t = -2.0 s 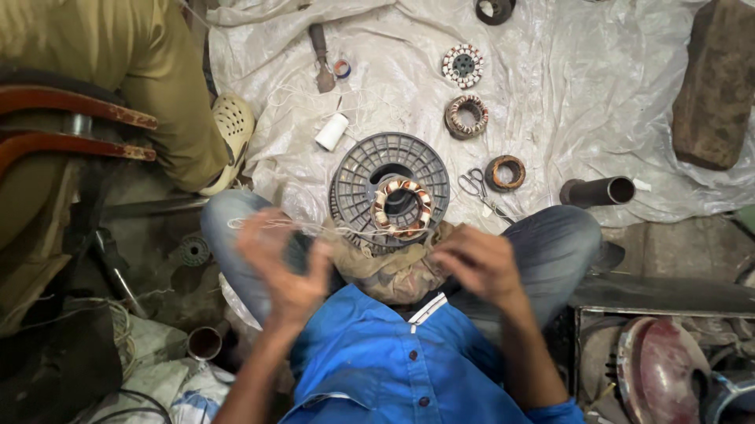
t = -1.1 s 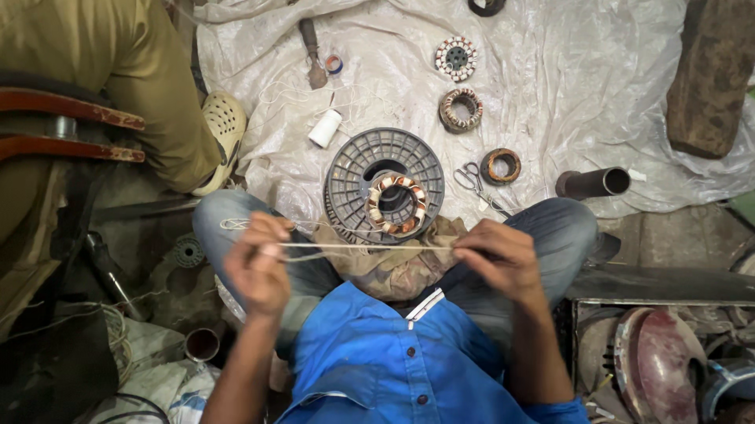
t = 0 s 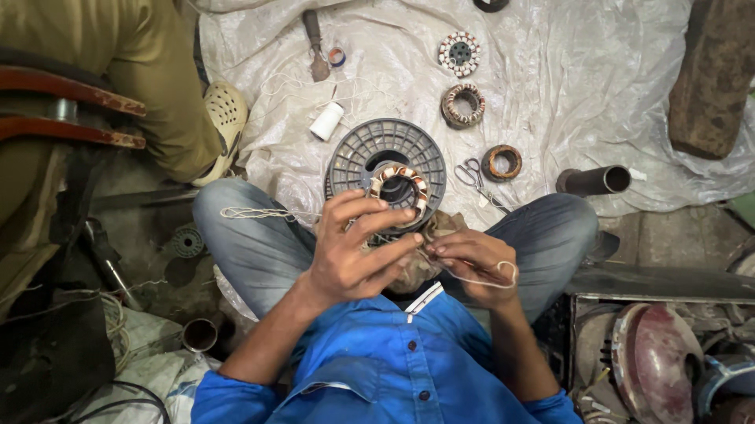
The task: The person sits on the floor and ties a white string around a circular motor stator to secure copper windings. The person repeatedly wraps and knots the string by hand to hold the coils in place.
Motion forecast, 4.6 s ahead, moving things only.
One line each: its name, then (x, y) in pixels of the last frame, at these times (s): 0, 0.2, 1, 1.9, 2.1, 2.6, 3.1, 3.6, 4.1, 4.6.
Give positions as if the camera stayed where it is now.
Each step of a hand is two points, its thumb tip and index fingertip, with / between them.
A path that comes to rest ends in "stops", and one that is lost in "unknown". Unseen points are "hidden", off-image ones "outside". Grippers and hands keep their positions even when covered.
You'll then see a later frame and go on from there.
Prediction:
white string: (422, 247) (427, 256) (400, 253) (356, 221) (356, 221) (385, 224) (385, 223) (384, 219) (382, 255) (388, 247)
left hand: (404, 254)/(411, 240) (408, 253)/(413, 236) (393, 255)/(401, 239) (384, 235)/(385, 246) (384, 228)/(383, 232) (385, 227)/(382, 204) (385, 227)/(381, 204) (391, 229)/(389, 214) (395, 260)/(395, 247) (395, 308)/(396, 295)
right hand: (442, 255)/(441, 250) (449, 265)/(446, 257) (484, 220)/(486, 207) (429, 236)/(431, 229) (430, 232)/(432, 228) (436, 208)/(436, 208) (420, 214)/(422, 210) (404, 202)/(406, 192) (379, 308)/(373, 297) (411, 273)/(401, 259)

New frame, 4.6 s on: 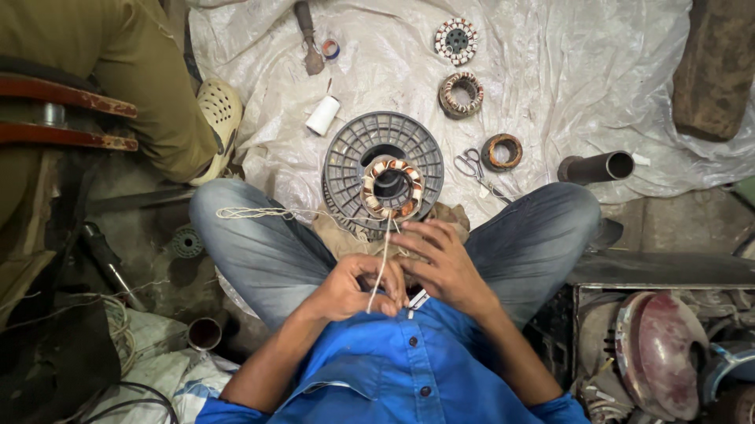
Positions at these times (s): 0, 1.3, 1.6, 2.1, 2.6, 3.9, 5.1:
white string: (386, 245) (424, 213) (384, 225) (433, 214) (423, 213) (392, 224) (403, 224)
left hand: (394, 307)/(395, 293) (384, 238)/(393, 244) (392, 245)/(401, 247) (387, 244)/(396, 245) (384, 244)/(393, 245) (385, 235)/(396, 233) (382, 220)/(383, 204)
right hand: (410, 270)/(400, 256) (614, 182)/(623, 187) (428, 230)/(441, 212) (579, 181)/(583, 183) (525, 198)/(529, 204) (395, 247)/(391, 235) (393, 243)/(398, 239)

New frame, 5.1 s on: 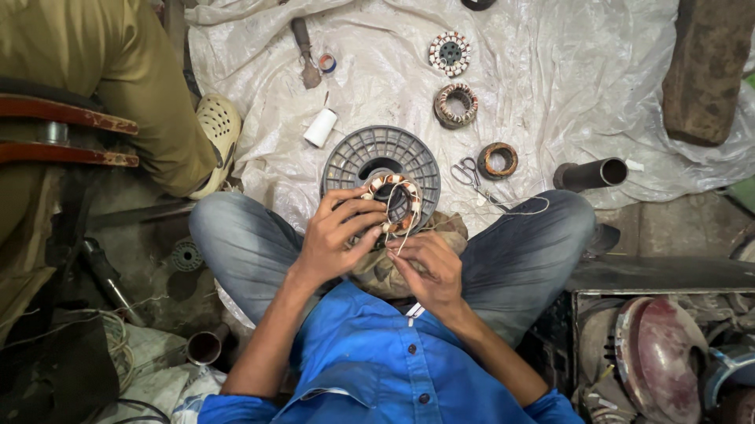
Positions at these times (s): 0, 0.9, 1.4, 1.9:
white string: (401, 236) (398, 204) (400, 217) (433, 230)
right hand: (391, 255)/(397, 251) (396, 216)/(404, 212) (409, 234)/(422, 225) (448, 237)/(457, 236)

